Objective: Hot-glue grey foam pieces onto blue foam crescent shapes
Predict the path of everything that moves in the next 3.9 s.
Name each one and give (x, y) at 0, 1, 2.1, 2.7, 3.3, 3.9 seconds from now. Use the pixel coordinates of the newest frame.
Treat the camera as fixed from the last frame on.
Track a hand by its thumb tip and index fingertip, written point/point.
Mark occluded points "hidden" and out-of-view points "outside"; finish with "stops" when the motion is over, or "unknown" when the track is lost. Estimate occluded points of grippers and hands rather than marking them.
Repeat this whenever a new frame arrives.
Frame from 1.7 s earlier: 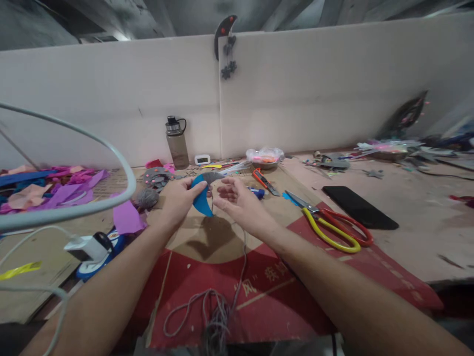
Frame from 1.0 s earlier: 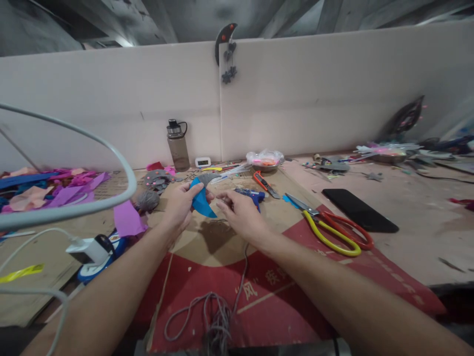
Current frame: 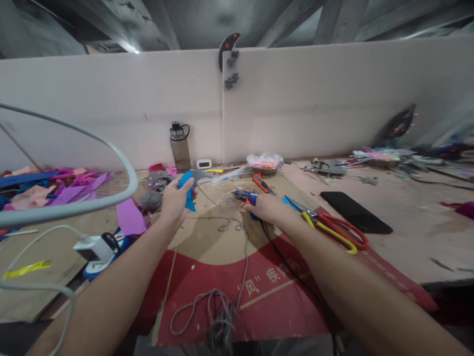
blue foam crescent with grey covering: (188, 186) (195, 189) (196, 188) (198, 188) stops
blue hot glue gun: (249, 200) (233, 184) (230, 187) (231, 184) (235, 183) (238, 181)
left hand: (197, 179)/(192, 180) (199, 184)/(200, 185) (199, 184)/(202, 185) (201, 185)/(203, 188) stops
right hand: (245, 204)/(255, 208) (230, 196)/(227, 190) (229, 198)/(227, 189) (230, 196)/(226, 185) (232, 195)/(230, 183) (235, 191)/(232, 184)

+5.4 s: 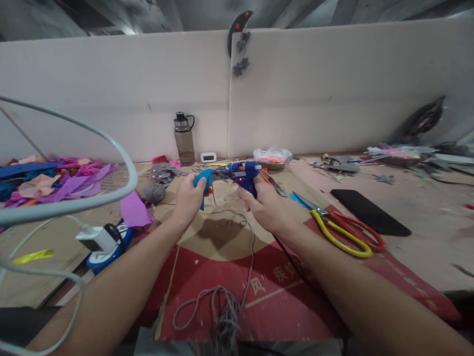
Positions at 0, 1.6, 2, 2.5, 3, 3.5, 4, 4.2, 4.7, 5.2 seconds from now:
blue foam crescent with grey covering: (204, 181) (198, 181) (198, 181) (205, 182) (205, 182) (216, 186) (222, 188) (222, 189) (224, 191) (225, 192)
blue hot glue gun: (244, 174) (247, 176) (253, 183) (249, 189) (258, 192) hidden hidden hidden hidden hidden
left hand: (206, 179)/(208, 182) (201, 177)/(202, 179) (203, 177)/(202, 178) (211, 179)/(209, 180) (211, 178)/(209, 179) (221, 189)/(220, 190) (225, 197)/(228, 190) (226, 199)/(228, 188) (227, 201)/(226, 200) (227, 202)/(225, 204)
right hand: (240, 187)/(237, 180) (242, 184)/(237, 183) (249, 184)/(250, 189) (245, 184)/(248, 186) (221, 198)/(226, 192) (232, 186)/(228, 188) (233, 184)/(232, 184) (234, 183)/(233, 184) (237, 182)/(235, 184) (239, 182)/(237, 185)

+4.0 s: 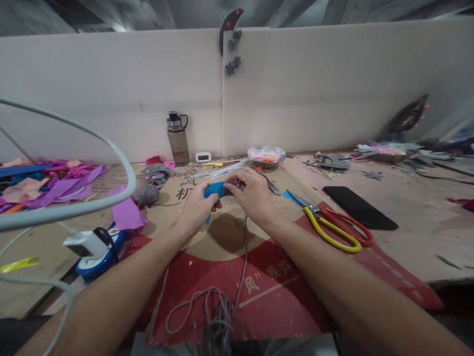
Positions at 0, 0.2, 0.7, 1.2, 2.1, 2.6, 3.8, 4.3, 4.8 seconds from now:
blue foam crescent with grey covering: (216, 189) (215, 190) (217, 192) (219, 193) (221, 192) (220, 192) (216, 188) (222, 179) (225, 178)
left hand: (219, 197)/(222, 190) (220, 199)/(222, 188) (221, 201)/(219, 201) (221, 202)/(218, 204) (223, 201)/(221, 202) (222, 201)/(222, 199) (223, 192)/(219, 190) (213, 191)/(205, 182) (216, 179)/(222, 191)
right hand: (226, 184)/(225, 184) (227, 184)/(226, 184) (230, 182)/(228, 184) (232, 182)/(230, 185) (231, 184)/(231, 187) (231, 186)/(235, 190) (231, 186)/(233, 192) stops

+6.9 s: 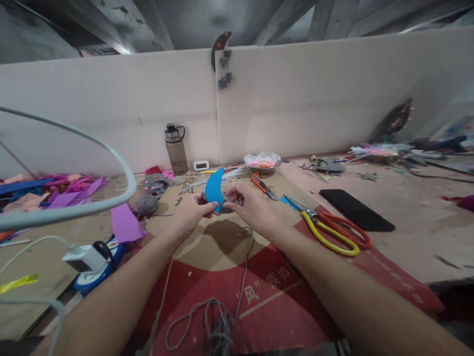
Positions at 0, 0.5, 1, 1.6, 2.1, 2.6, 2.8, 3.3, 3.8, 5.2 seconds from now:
blue foam crescent with grey covering: (215, 191) (196, 180) (179, 174) (184, 180) (187, 183) (186, 182) (185, 183) (186, 183) (187, 182) (191, 181)
blue hot glue gun: (240, 200) (240, 200) (244, 199) (241, 189) (237, 178) (226, 187) (225, 188) (224, 190) (225, 190) (229, 185)
left hand: (220, 204)/(218, 203) (203, 189)/(202, 188) (187, 181)/(186, 181) (193, 187)/(190, 187) (197, 189)/(193, 192) (194, 189)/(191, 193) (195, 189)/(191, 193) (194, 188)/(191, 193) (195, 188)/(191, 193) (199, 190)/(194, 195)
right hand: (225, 204)/(227, 197) (224, 211)/(226, 220) (247, 197)/(257, 204) unknown

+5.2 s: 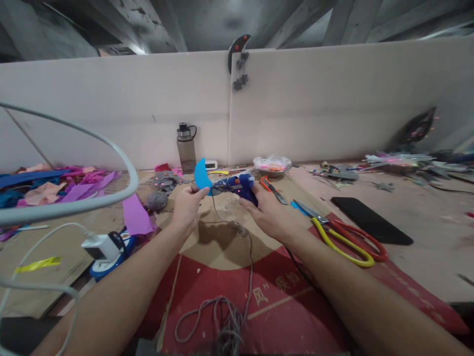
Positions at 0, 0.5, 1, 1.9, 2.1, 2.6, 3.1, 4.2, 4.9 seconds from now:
blue foam crescent with grey covering: (203, 179) (205, 180) (203, 178) (207, 180) (207, 179) (206, 178) (221, 186) (228, 189) (230, 190)
blue hot glue gun: (243, 185) (247, 183) (244, 186) (255, 182) (251, 191) (264, 214) stops
left hand: (210, 187)/(205, 193) (213, 189)/(210, 192) (210, 187)/(206, 191) (214, 188)/(209, 192) (215, 188)/(208, 192) (214, 187)/(208, 192) (226, 196)/(221, 198) (236, 202)/(233, 200) (236, 204)/(235, 198)
right hand: (241, 197)/(237, 185) (243, 195)/(240, 184) (241, 197)/(238, 184) (251, 188)/(248, 188) (252, 194)/(253, 198) (219, 211)/(225, 202) (234, 195)/(232, 198) (239, 192)/(243, 196) (242, 195)/(241, 188)

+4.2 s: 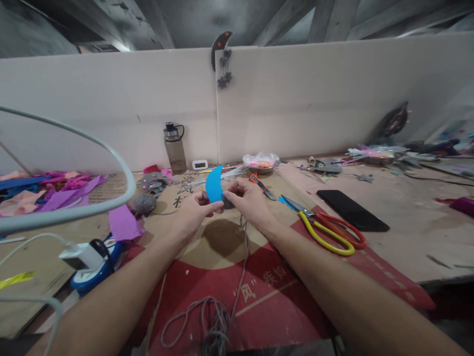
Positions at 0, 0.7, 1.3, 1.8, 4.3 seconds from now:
blue foam crescent with grey covering: (215, 189) (216, 190) (224, 192) (220, 203) (205, 206)
left hand: (223, 202)/(220, 200) (221, 204)/(221, 198) (204, 186)/(216, 204) (216, 195)/(215, 197) (205, 190)/(203, 192)
right hand: (226, 192)/(230, 195) (227, 195)/(227, 188) (229, 188)/(228, 191) (222, 197)/(225, 202) (349, 200)/(348, 203)

